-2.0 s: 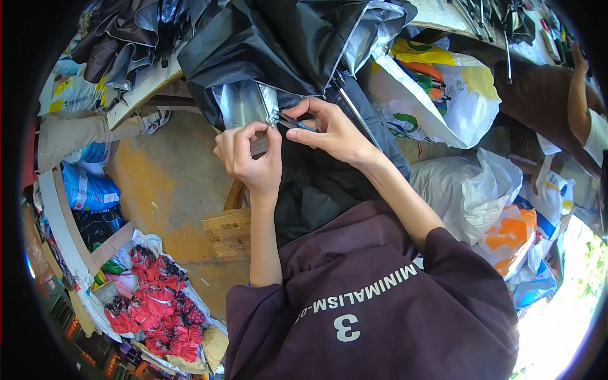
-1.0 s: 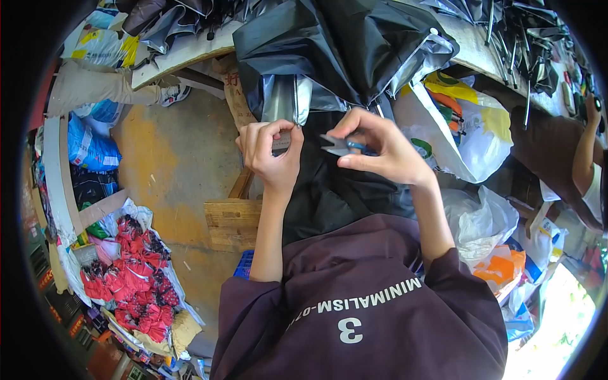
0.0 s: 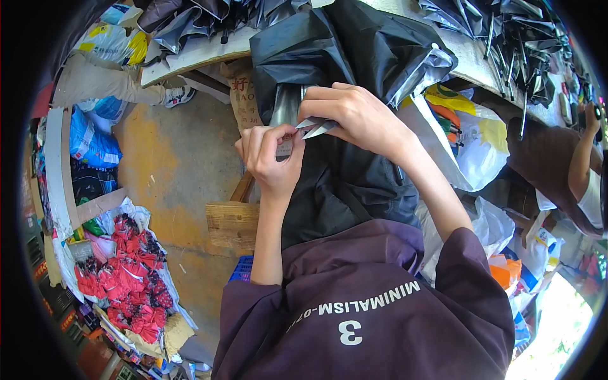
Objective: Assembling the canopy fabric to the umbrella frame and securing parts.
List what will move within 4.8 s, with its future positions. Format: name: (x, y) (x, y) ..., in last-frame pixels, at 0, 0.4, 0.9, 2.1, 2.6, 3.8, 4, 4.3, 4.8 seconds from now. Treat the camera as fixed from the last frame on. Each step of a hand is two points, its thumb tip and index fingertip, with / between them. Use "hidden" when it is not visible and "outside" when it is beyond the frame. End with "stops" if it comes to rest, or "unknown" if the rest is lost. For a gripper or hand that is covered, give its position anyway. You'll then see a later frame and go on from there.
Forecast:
thread snips with blue handle: (319, 126) (320, 119) (312, 115) (314, 123) (305, 122) (417, 142) (399, 152) (403, 158) (401, 153)
left hand: (297, 133)/(294, 131) (298, 131)/(296, 132) (304, 133)/(298, 130) (296, 136)/(292, 129) (296, 137)/(289, 130) (285, 132)/(278, 127) (290, 128)/(286, 122) (327, 127)/(332, 124) (330, 121)/(330, 120)
right hand: (329, 124)/(313, 113) (330, 125)/(315, 109) (326, 127)/(307, 110) (315, 132)/(311, 114) (308, 129)/(308, 115) (395, 151)/(400, 134) (387, 156)/(392, 142) stops

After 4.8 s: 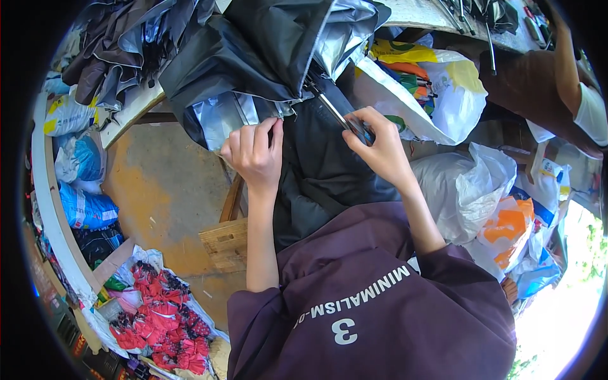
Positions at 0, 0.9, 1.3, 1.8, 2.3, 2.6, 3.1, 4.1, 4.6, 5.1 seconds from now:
black umbrella with silver lining: (268, 59) (271, 60) (269, 60) (270, 60) (276, 57) (273, 54) (257, 49) (260, 55) (263, 60) (264, 63)
thread snips with blue handle: (358, 130) (299, 122) (298, 129) (299, 128) (306, 122) (352, 119) (346, 125) (339, 126) (337, 130) (333, 133)
left hand: (275, 122)/(273, 121) (270, 125)/(267, 127) (270, 125)/(270, 127) (271, 127)/(270, 129) (272, 127)/(273, 132) (274, 126)/(275, 129) (262, 124)/(261, 125) (285, 127)/(283, 123) (285, 130)/(281, 128) (289, 125)/(285, 124)
right hand: (347, 136)/(348, 123) (297, 131)/(288, 117) (297, 135)/(299, 125) (292, 133)/(297, 126) (302, 131)/(302, 126) (342, 131)/(347, 114) (329, 134)/(331, 126) (321, 132)/(326, 128) stops

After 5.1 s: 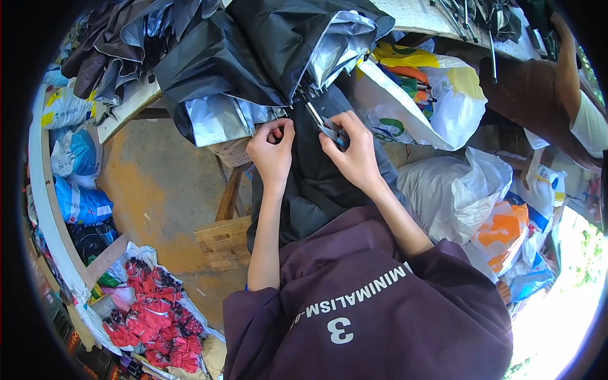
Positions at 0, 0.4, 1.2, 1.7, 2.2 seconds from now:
thread snips with blue handle: (334, 135) (329, 135) (308, 130) (296, 122) (297, 121)
left hand: (290, 125)/(286, 124) (286, 127)/(285, 126) (276, 127)/(281, 125) (277, 129)/(282, 128) unknown
right hand: (324, 138)/(329, 130) (322, 139)/(327, 124) (316, 137)/(313, 122) (301, 127)/(296, 116) (303, 125)/(299, 116)

